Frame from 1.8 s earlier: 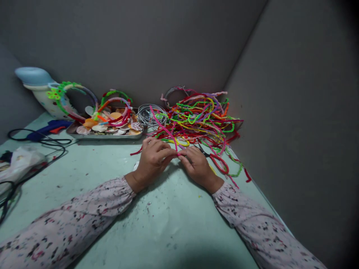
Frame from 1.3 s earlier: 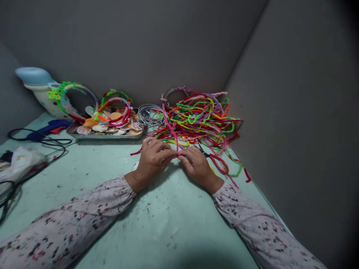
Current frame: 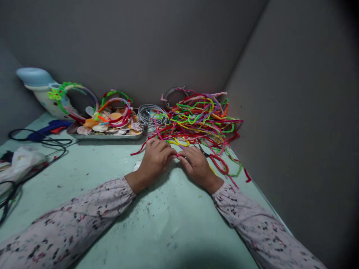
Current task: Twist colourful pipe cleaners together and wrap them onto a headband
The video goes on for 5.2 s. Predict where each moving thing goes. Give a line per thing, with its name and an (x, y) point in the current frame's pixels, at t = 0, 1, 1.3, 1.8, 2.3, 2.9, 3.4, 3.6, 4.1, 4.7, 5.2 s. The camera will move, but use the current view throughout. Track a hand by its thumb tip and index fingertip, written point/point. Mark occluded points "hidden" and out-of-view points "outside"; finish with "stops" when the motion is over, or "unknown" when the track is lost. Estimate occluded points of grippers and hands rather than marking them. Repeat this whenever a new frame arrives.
wire headband with pink pipe cleaner: (177, 155) (178, 155) (177, 155) (177, 156) (176, 156) (176, 157) (178, 148) (178, 148) (176, 157) stops
left hand: (176, 154)/(175, 154) (175, 155)/(174, 154) (177, 155)/(174, 153) (174, 156)/(174, 156) (176, 157)/(174, 157) (177, 157)/(173, 159) (179, 161)/(179, 160) (177, 155)/(179, 151) (176, 157)/(184, 156) (173, 152)/(177, 151) (173, 154)/(175, 155)
right hand: (180, 158)/(177, 157) (180, 159)/(176, 156) (181, 158)/(177, 155) (180, 159)/(175, 155) (180, 160)/(177, 159) (179, 161)/(176, 160) (189, 150)/(186, 148) (188, 151)/(185, 149) (189, 150)/(186, 148) (183, 155)/(179, 153) (181, 158)/(177, 156)

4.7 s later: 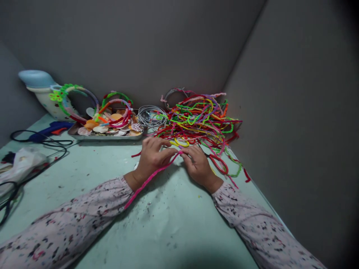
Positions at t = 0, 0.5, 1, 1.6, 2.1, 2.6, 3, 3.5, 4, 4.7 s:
wire headband with pink pipe cleaner: (174, 158) (175, 158) (175, 159) (175, 164) (176, 166) (175, 166) (173, 161) (173, 161) (173, 158) (172, 149)
left hand: (173, 153)/(177, 152) (173, 155)/(175, 155) (173, 155)/(175, 156) (176, 156)/(175, 157) (176, 157)/(175, 156) (177, 158)/(174, 158) (177, 157)/(174, 158) (177, 157)/(175, 156) (176, 157)/(174, 157) (176, 158)/(171, 160)
right hand: (183, 155)/(179, 153) (181, 158)/(176, 156) (181, 159)/(176, 157) (181, 159)/(177, 157) (181, 159)/(177, 157) (181, 159)/(177, 157) (180, 159)/(176, 158) (181, 158)/(177, 157) (181, 159)/(177, 157) (179, 161)/(176, 160)

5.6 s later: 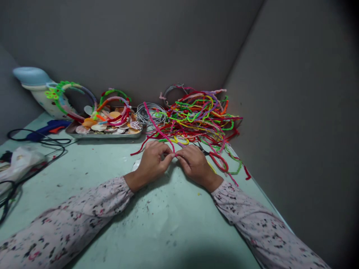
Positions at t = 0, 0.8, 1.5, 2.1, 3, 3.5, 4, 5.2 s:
left hand: (174, 154)/(171, 157) (175, 152)/(170, 157) (173, 153)/(169, 159) (173, 152)/(170, 156) (175, 154)/(172, 154) (175, 154)/(174, 151) stops

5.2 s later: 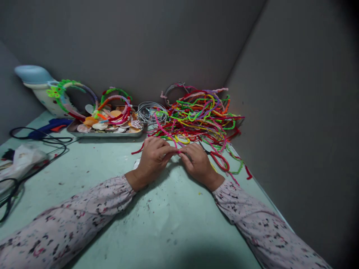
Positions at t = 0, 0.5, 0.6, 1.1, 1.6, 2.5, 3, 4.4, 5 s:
wire headband with pink pipe cleaner: (175, 145) (177, 152) (177, 152) (177, 152) (177, 152) (176, 154) (176, 155) (173, 146) (173, 147)
left hand: (176, 152)/(177, 150) (176, 152)/(175, 151) (176, 152)/(176, 151) (176, 152)/(175, 151) (175, 152)/(174, 151) (175, 154)/(173, 155) (173, 155)/(171, 157) (174, 150)/(178, 143) (169, 148)/(174, 140)
right hand: (181, 155)/(177, 153) (180, 155)/(178, 154) (180, 155)/(178, 154) (180, 155)/(177, 154) (180, 155)/(177, 154) (178, 157)/(177, 157) (179, 158)/(178, 159) (187, 148)/(184, 146) (187, 149)/(183, 147)

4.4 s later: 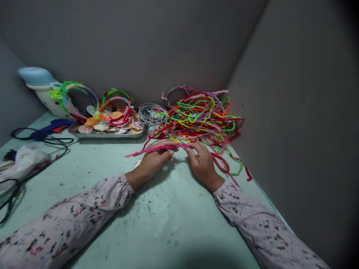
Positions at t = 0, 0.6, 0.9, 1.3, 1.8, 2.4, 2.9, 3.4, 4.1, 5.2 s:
wire headband with pink pipe cleaner: (174, 147) (174, 148) (173, 152) (172, 153) (173, 153) (173, 153) (175, 155) (173, 157) stops
left hand: (175, 151)/(179, 144) (170, 149)/(174, 141) (179, 154)/(179, 151) (177, 152)/(176, 154) (176, 153)/(173, 157) (175, 153)/(173, 158) (170, 148)/(171, 140) (174, 152)/(178, 148) (174, 153)/(178, 152) (175, 154)/(177, 152)
right hand: (188, 149)/(185, 147) (187, 150)/(184, 148) (184, 153)/(181, 151) (181, 156)/(177, 152) (180, 157)/(176, 154) (180, 157)/(177, 154) (184, 152)/(181, 149) (182, 154)/(178, 151) (181, 156)/(177, 153) (181, 156)/(177, 154)

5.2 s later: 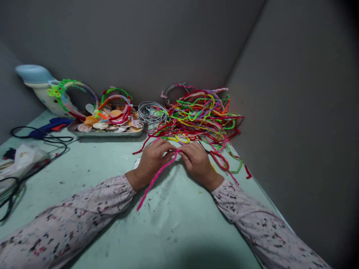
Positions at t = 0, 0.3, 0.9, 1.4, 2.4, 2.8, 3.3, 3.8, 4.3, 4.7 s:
wire headband with pink pipe cleaner: (174, 158) (173, 156) (171, 148) (172, 146) (173, 145) (173, 144) (174, 146) (174, 145) (171, 141) (170, 141)
left hand: (175, 152)/(176, 151) (176, 152)/(176, 152) (176, 152)/(174, 151) (177, 152)/(174, 152) (176, 151)/(175, 151) (175, 151)/(172, 153) (173, 152)/(171, 155) (174, 152)/(172, 154) (170, 142)/(169, 144) (170, 142)/(168, 145)
right hand: (181, 154)/(176, 152) (181, 154)/(177, 153) (180, 154)/(177, 152) (180, 155)/(177, 153) (181, 155)/(176, 153) (180, 155)/(177, 154) (178, 157)/(175, 156) (179, 156)/(175, 155) (187, 148)/(186, 137) (187, 148)/(184, 150)

